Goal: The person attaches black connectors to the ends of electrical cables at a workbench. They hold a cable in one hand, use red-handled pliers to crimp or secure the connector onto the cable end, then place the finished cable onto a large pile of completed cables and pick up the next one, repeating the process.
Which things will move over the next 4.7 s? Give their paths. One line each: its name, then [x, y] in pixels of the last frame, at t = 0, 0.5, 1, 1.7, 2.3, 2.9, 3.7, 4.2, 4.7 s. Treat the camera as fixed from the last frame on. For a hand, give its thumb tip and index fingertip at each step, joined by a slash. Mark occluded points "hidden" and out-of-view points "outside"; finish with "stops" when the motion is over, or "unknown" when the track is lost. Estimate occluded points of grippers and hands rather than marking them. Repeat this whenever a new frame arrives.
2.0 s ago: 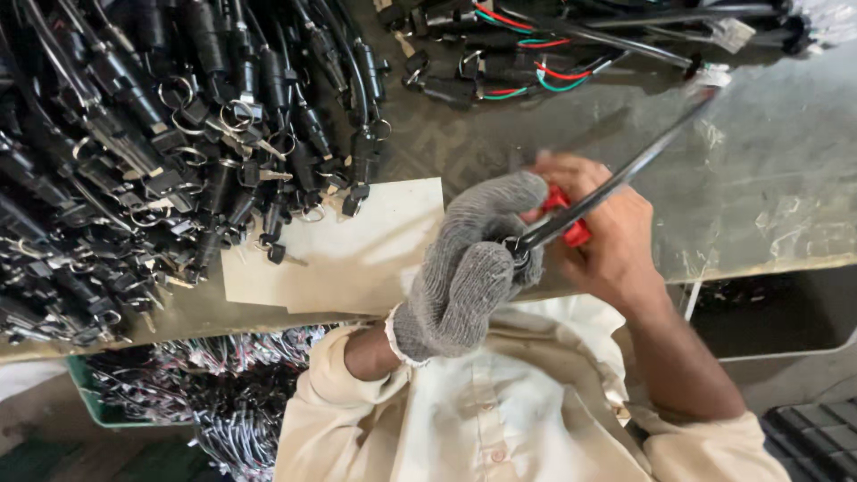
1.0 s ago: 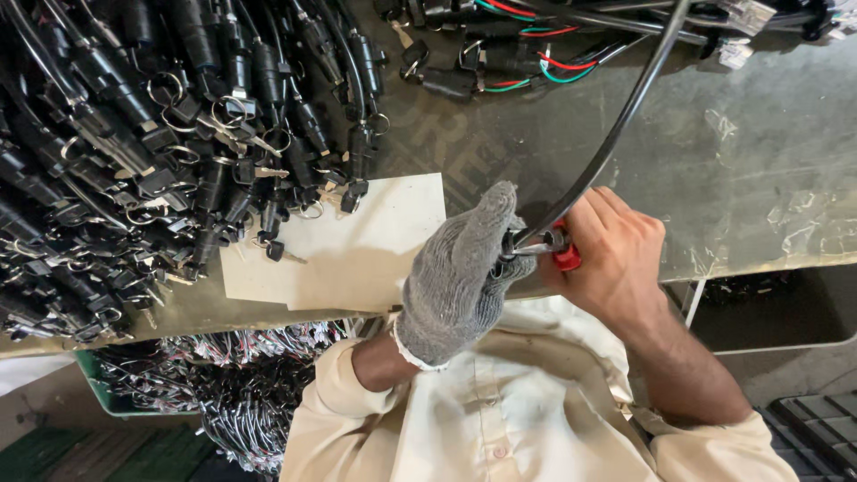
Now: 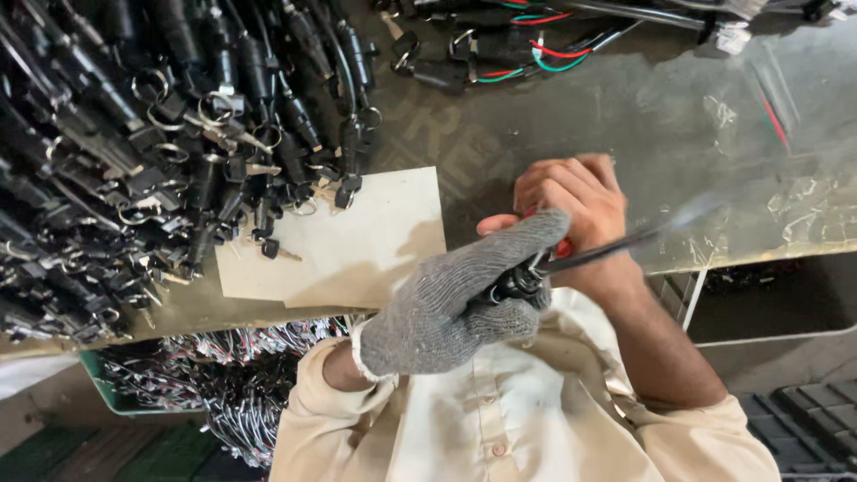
red-handled pliers: [557, 244] [531, 203] [554, 169] stops
black key-switch cable: [603, 250] [511, 166] hidden hidden hidden hidden hidden hidden hidden
black key-switch cable: hidden hidden hidden [593, 189] [500, 318] [573, 285] [423, 185] [411, 226] [417, 171]
left hand: [523, 301]/[533, 213] [458, 220]/[428, 151] [440, 183]/[393, 104] [547, 294]/[535, 255] [488, 243]/[519, 184] [591, 345]/[593, 312] [502, 213]/[495, 187] [517, 249]/[496, 198] [514, 245]/[513, 204]
right hand: [492, 232]/[537, 212] [503, 207]/[540, 171] outside [675, 148]/[701, 132] [514, 333]/[510, 312] [639, 346]/[586, 303] [519, 220]/[556, 176] [529, 239]/[525, 198] [534, 222]/[519, 217]

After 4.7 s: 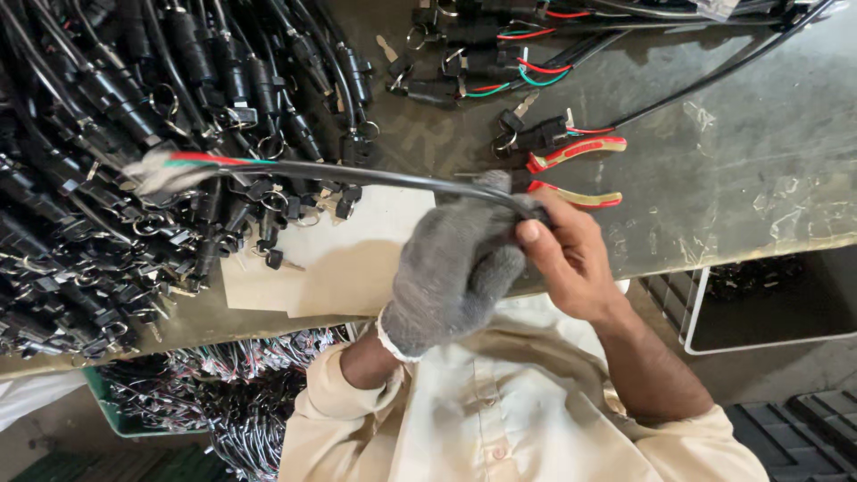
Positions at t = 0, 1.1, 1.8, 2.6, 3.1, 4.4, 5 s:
black key-switch cable: [415, 182] [470, 121] [477, 106] [486, 93] [487, 98] [485, 93] [449, 105]
left hand: [510, 250]/[507, 209] [505, 234]/[502, 181] [475, 197]/[490, 168] [481, 198]/[496, 171] [481, 207]/[494, 178] [479, 211]/[492, 177] [464, 214]/[478, 191]
right hand: [530, 228]/[516, 225] [526, 243]/[531, 213] [551, 428]/[573, 440] [614, 418]/[597, 405] [589, 413]/[586, 420] [551, 439]/[570, 423] [518, 318]/[549, 296]

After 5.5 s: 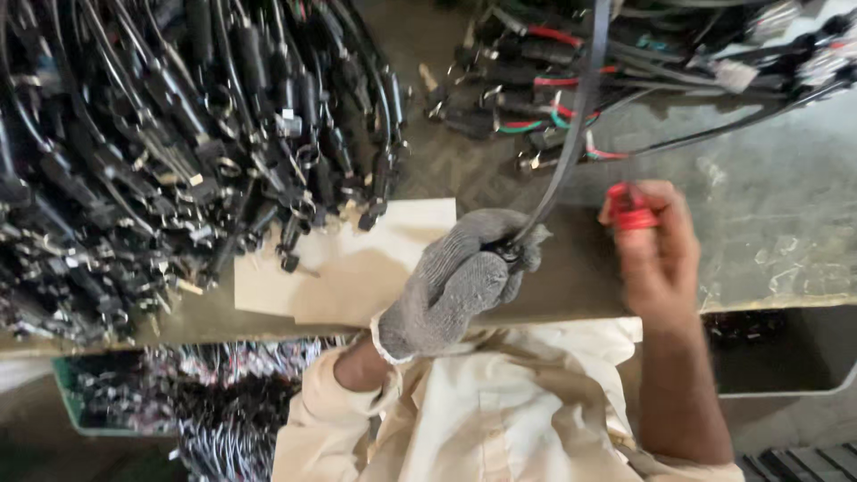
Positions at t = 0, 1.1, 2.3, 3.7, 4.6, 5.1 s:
red-handled pliers: [629, 212] [534, 266] [547, 279] [533, 238] stops
black key-switch cable: [569, 154] [575, 208] [616, 251] hidden hidden hidden
black key-switch cable: [676, 141] [676, 141] [676, 141] [649, 167] [467, 348] [425, 264]
left hand: [497, 261]/[525, 232] [518, 305]/[487, 226] [525, 335]/[526, 259] [510, 221]/[491, 142] [539, 276]/[563, 252] [483, 292]/[496, 279]
right hand: [592, 237]/[605, 204] [510, 267]/[533, 245] [491, 269]/[527, 252] [618, 195]/[610, 174] [527, 375]/[510, 355] [537, 325]/[546, 277]

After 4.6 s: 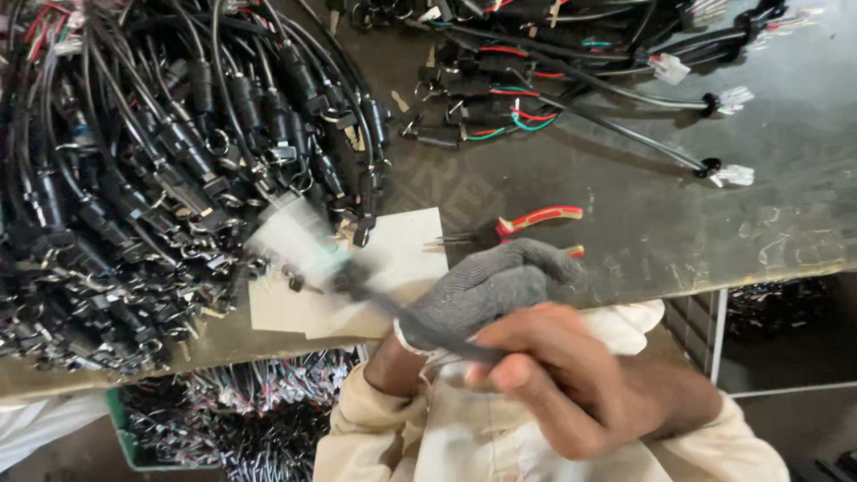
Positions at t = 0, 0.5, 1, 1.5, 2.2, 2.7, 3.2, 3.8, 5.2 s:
red-handled pliers: [512, 232] [512, 232] [512, 232] [512, 232] [512, 232] [512, 232] [512, 232] [512, 232] [533, 260]
black key-switch cable: [462, 348] [423, 276] [619, 337] [388, 259] [390, 279] [431, 202] [416, 236] [417, 220] [539, 214]
left hand: [523, 272]/[546, 247] [480, 296]/[494, 283] [582, 336]/[596, 319] [499, 256]/[480, 225] [511, 283]/[502, 244] [514, 278]/[506, 247] [520, 297]/[518, 239] [515, 307]/[519, 296] [479, 294]/[480, 221]
right hand: [512, 365]/[497, 348] [521, 317]/[525, 271] [834, 359]/[790, 337] [514, 280]/[515, 238] [524, 276]/[522, 237] [531, 265]/[522, 268] [527, 280]/[509, 276] [528, 319]/[493, 281] [502, 250]/[546, 241]

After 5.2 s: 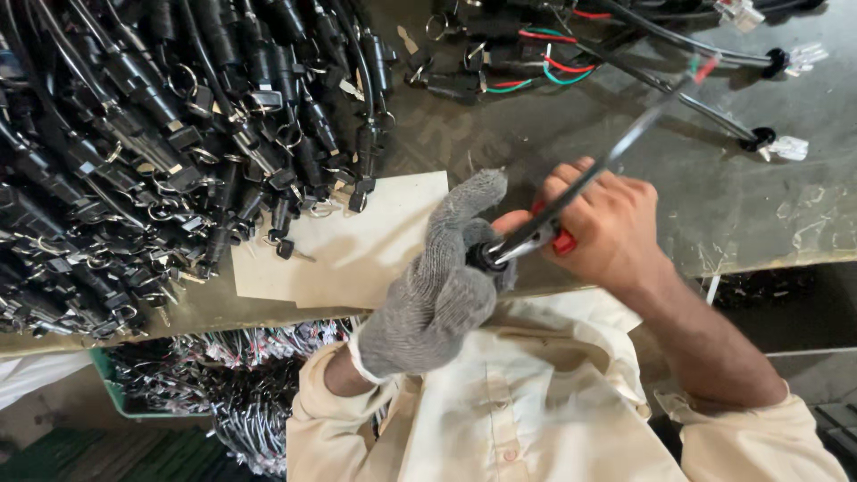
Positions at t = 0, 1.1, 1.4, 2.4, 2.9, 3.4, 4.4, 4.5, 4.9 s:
red-handled pliers: [549, 233] [536, 246] [558, 268] [550, 213] stops
black key-switch cable: [576, 187] [564, 164] [620, 244] hidden hidden hidden hidden hidden hidden
black key-switch cable: [643, 78] [643, 78] [643, 78] [661, 149] [713, 71] outside [672, 171] [557, 287] [470, 276]
left hand: [491, 270]/[493, 187] [507, 270]/[487, 198] [525, 332]/[533, 243] [487, 186]/[449, 112] [489, 195]/[478, 142] [499, 201]/[479, 138] [569, 263]/[565, 213] [568, 287]/[579, 238] [349, 233]/[407, 180]
right hand: [510, 217]/[559, 210] [515, 247]/[537, 226] [520, 248]/[540, 230] [697, 134]/[698, 129] [709, 42]/outside [729, 101]/[704, 74] [669, 208]/[602, 212] [586, 303]/[542, 285] [503, 287]/[499, 264]

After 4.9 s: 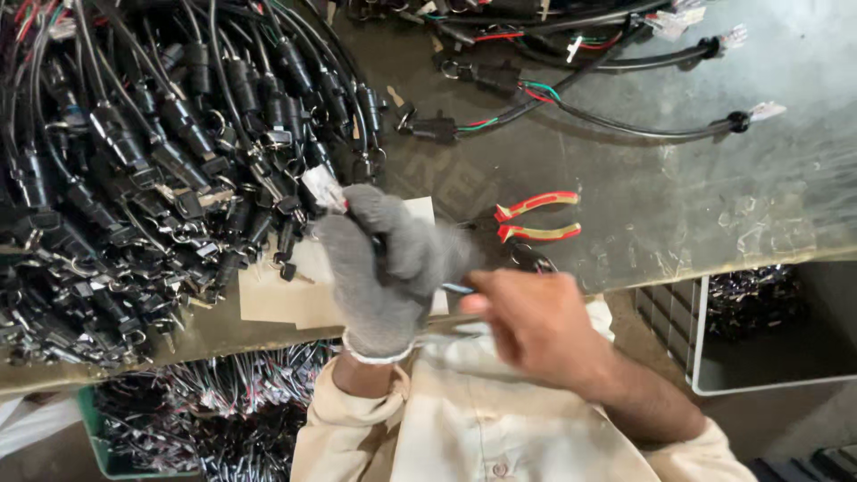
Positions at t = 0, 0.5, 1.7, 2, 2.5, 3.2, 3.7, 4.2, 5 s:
black key-switch cable: [453, 285] [489, 279] [392, 200] [395, 303] [392, 243] [411, 187] [424, 178] [438, 184] [441, 155]
left hand: [344, 239]/[394, 198] [513, 296]/[509, 238] [476, 247]/[468, 214] [462, 268]/[474, 255] [496, 264]/[474, 234] [496, 260]/[469, 214] [488, 258]/[462, 201] [511, 299]/[524, 257] [466, 243]/[481, 213]
right hand: [488, 303]/[483, 282] [568, 303]/[544, 249] [493, 277]/[509, 225] [513, 257]/[506, 215] [508, 260]/[511, 223] [501, 262]/[504, 226] [501, 259]/[496, 237] [514, 296]/[480, 281] [497, 273]/[528, 209]

